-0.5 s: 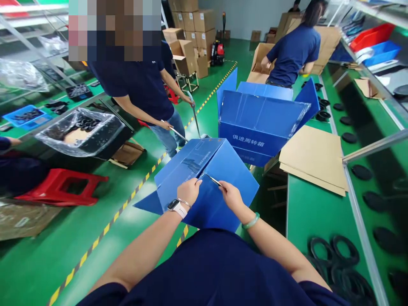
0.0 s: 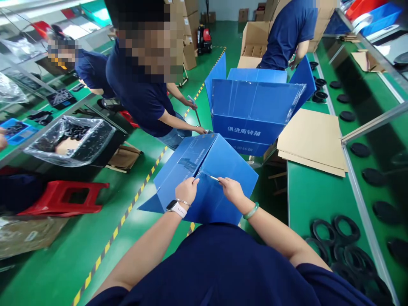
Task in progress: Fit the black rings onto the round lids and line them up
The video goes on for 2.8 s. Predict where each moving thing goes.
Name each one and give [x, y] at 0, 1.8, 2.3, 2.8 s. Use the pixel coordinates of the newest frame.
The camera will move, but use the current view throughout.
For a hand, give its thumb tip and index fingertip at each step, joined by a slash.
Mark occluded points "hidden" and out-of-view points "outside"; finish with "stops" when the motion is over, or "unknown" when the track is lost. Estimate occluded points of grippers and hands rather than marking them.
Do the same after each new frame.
blue corrugated plastic box: [204, 177] hidden hidden [217, 183]
small metal scissors: [215, 178] [260, 193] [260, 200] [228, 197]
right hand: [221, 183]/[217, 180] [259, 196]/[259, 198] [259, 203]/[261, 204] [236, 194]/[232, 195]

